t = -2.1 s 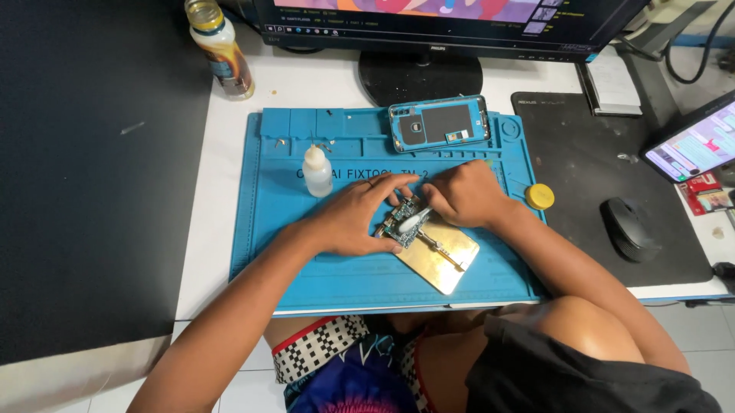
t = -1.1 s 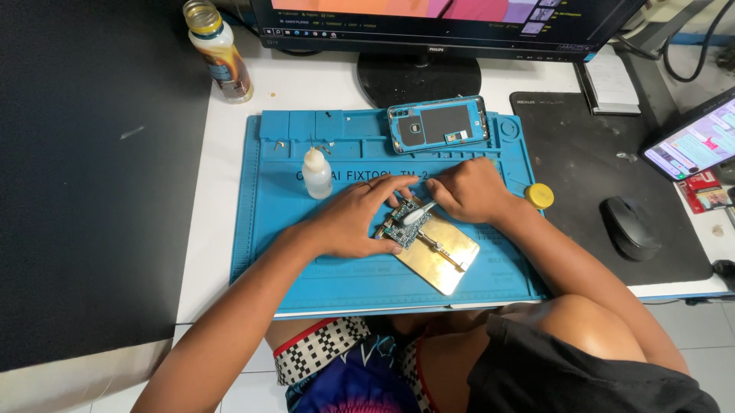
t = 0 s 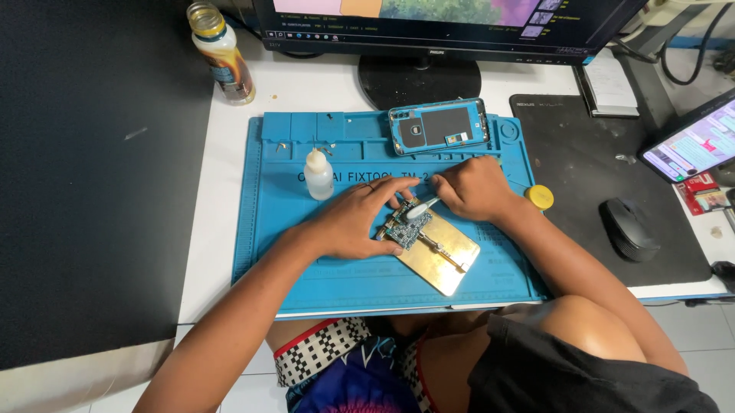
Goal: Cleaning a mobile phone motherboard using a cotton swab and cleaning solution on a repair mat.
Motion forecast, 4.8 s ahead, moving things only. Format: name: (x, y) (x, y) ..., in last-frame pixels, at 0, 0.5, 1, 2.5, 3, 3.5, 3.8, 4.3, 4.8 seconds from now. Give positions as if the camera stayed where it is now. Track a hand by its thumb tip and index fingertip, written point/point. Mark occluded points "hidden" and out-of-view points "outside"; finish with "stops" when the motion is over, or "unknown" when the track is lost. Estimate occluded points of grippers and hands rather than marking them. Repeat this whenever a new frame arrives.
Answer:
white and green toothbrush: (428, 205) (428, 205) (430, 204) (429, 204) (421, 223) (428, 203) (425, 219) (429, 202) (420, 220)
right hand: (433, 176)/(461, 196) (433, 175)/(461, 195) (433, 174)/(461, 196) (432, 176)/(460, 198) (424, 190)/(455, 203) (428, 187)/(457, 198) (425, 194)/(453, 204) (430, 182)/(458, 198) (424, 190)/(455, 203)

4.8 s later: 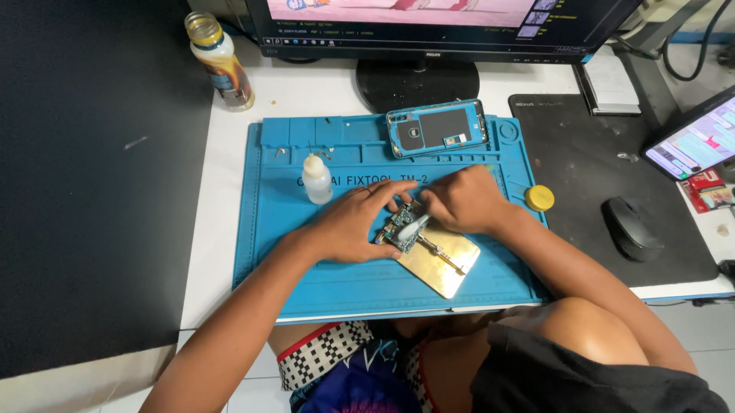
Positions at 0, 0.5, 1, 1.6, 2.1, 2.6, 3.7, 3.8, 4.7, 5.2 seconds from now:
white and green toothbrush: (418, 224) (422, 214) (420, 219) (426, 202) (410, 225) (415, 204) (417, 203) (408, 218) (415, 203) (411, 212)

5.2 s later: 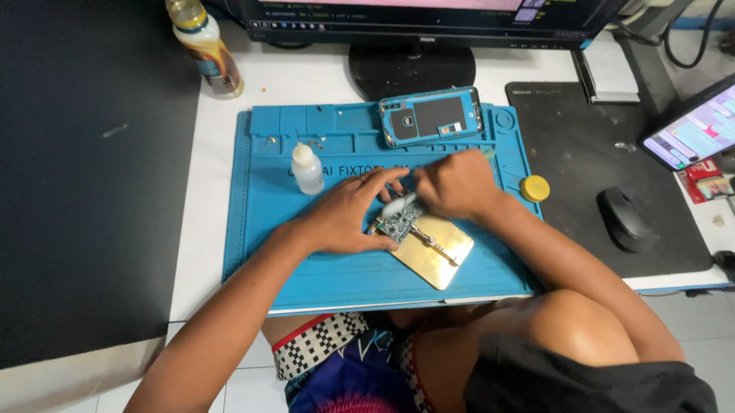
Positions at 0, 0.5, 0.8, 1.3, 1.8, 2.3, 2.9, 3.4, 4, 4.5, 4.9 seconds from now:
white and green toothbrush: (405, 202) (402, 210) (401, 214) (413, 193) (414, 190) (403, 213) (414, 186) (400, 220) (408, 205) (413, 194) (429, 181)
right hand: (413, 175)/(444, 190) (409, 183)/(440, 194) (407, 180)/(440, 195) (415, 175)/(447, 189) (421, 166)/(450, 183) (412, 180)/(441, 192) (419, 168)/(447, 183) (409, 185)/(438, 194) (415, 174)/(447, 188) (415, 173)/(448, 187) (435, 161)/(463, 174)

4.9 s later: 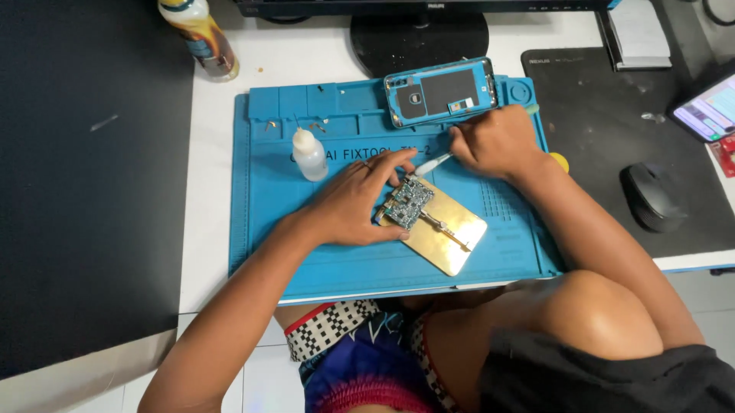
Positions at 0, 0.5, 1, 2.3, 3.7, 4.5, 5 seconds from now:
white and green toothbrush: (438, 162) (419, 202) (435, 168) (422, 195) (424, 203) (434, 181) (425, 206)
left hand: (403, 236)/(416, 154) (405, 235)/(415, 148) (404, 238)/(414, 146) (391, 214)/(410, 158) (407, 238)/(421, 159) stops
right hand: (443, 141)/(474, 154) (425, 161)/(457, 172) (435, 150)/(466, 162) (422, 165)/(456, 176) (424, 174)/(456, 179) (433, 161)/(464, 171) (426, 169)/(458, 177)

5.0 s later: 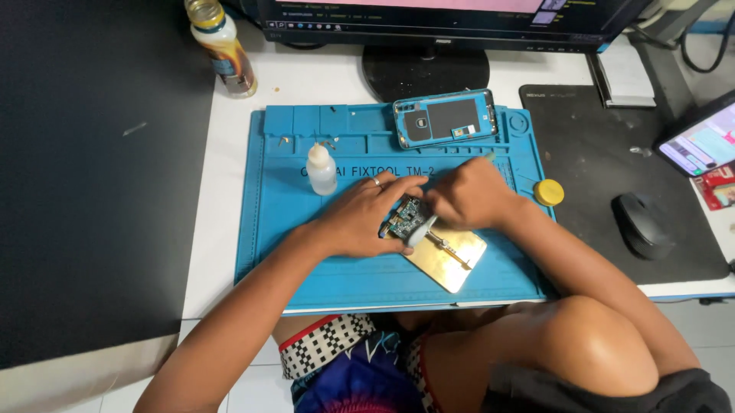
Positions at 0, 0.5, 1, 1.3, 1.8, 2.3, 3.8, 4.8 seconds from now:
white and green toothbrush: (427, 225) (441, 197) (430, 221) (430, 211) (435, 207) (431, 232) (443, 198) (432, 214)
right hand: (430, 189)/(459, 199) (441, 179)/(470, 191) (434, 185)/(466, 196) (436, 183)/(466, 194) (439, 185)/(469, 198) (434, 194)/(466, 205) (443, 180)/(470, 189) (438, 184)/(467, 196)

